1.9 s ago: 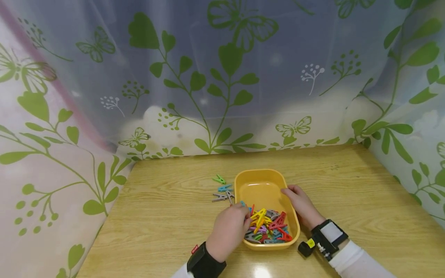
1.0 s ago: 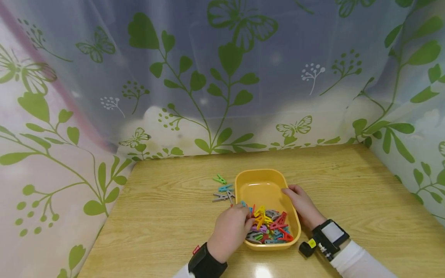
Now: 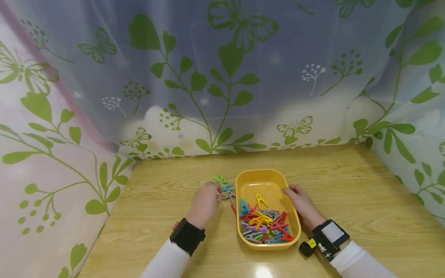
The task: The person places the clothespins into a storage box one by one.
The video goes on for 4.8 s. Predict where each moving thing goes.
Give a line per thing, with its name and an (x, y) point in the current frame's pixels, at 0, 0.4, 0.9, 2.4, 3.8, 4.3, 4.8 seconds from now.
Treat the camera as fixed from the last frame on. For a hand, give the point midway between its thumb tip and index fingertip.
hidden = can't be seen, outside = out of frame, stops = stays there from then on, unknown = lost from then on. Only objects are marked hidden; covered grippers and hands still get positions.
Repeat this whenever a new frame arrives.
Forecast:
gray clothespin: (225, 198) (225, 198) (221, 197) (235, 187) (260, 214) stops
left hand: (222, 193) (217, 196) (215, 198) (228, 191) (251, 216) stops

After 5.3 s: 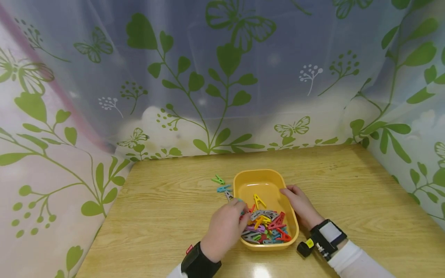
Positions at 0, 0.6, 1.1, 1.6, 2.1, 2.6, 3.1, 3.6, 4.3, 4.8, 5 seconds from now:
red clothespin: (231, 208) (231, 208) (231, 208) (231, 210) (231, 209) (227, 207) (224, 190) (243, 200) (258, 216) (261, 219) (262, 219)
left hand: (247, 210) (225, 192) (228, 201) (230, 204) (230, 204) (223, 202) (219, 190) (237, 200) (250, 213) (252, 217) (251, 217)

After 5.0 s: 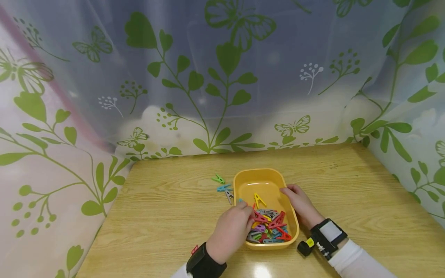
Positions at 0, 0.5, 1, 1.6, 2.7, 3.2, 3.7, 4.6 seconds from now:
red clothespin: (262, 219) (264, 221) (270, 230) stops
gray clothespin: (229, 197) (229, 197) (229, 197) (229, 197) (230, 195) (230, 195) (231, 194) (240, 186)
left hand: (252, 217) (253, 218) (241, 201) (226, 195) (229, 201) (229, 201) (224, 199) (233, 190)

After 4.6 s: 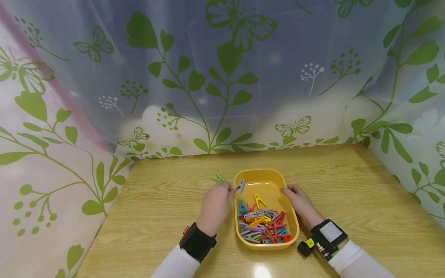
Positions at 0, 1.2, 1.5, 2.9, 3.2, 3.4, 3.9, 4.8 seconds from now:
gray clothespin: (240, 186) (254, 206) stops
left hand: (233, 190) (246, 204) (246, 204) (229, 186) (227, 187) (228, 187) (227, 188) (226, 181)

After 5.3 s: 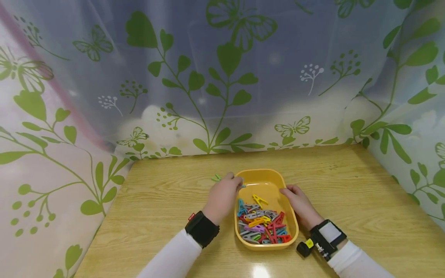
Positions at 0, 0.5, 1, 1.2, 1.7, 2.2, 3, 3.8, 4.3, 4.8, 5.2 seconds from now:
blue clothespin: (241, 187) (252, 203) (256, 207) (256, 207) (253, 207) (253, 207) (253, 207) (253, 207) (253, 207) hidden hidden
green clothespin: (217, 178) (217, 178) (217, 178) (217, 178) (217, 178) (217, 178) (219, 180) (219, 185) (227, 179) (250, 202) (253, 207)
left hand: (241, 184) (252, 199) (253, 206) (252, 206) (245, 195) (221, 177) (217, 178) (215, 184) (223, 182) (243, 204) (246, 209)

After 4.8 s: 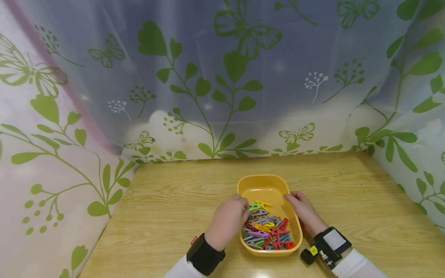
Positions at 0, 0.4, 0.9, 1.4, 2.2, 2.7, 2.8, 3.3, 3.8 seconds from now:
left hand: (247, 208) (249, 214) (250, 215) (239, 187) (241, 194) stops

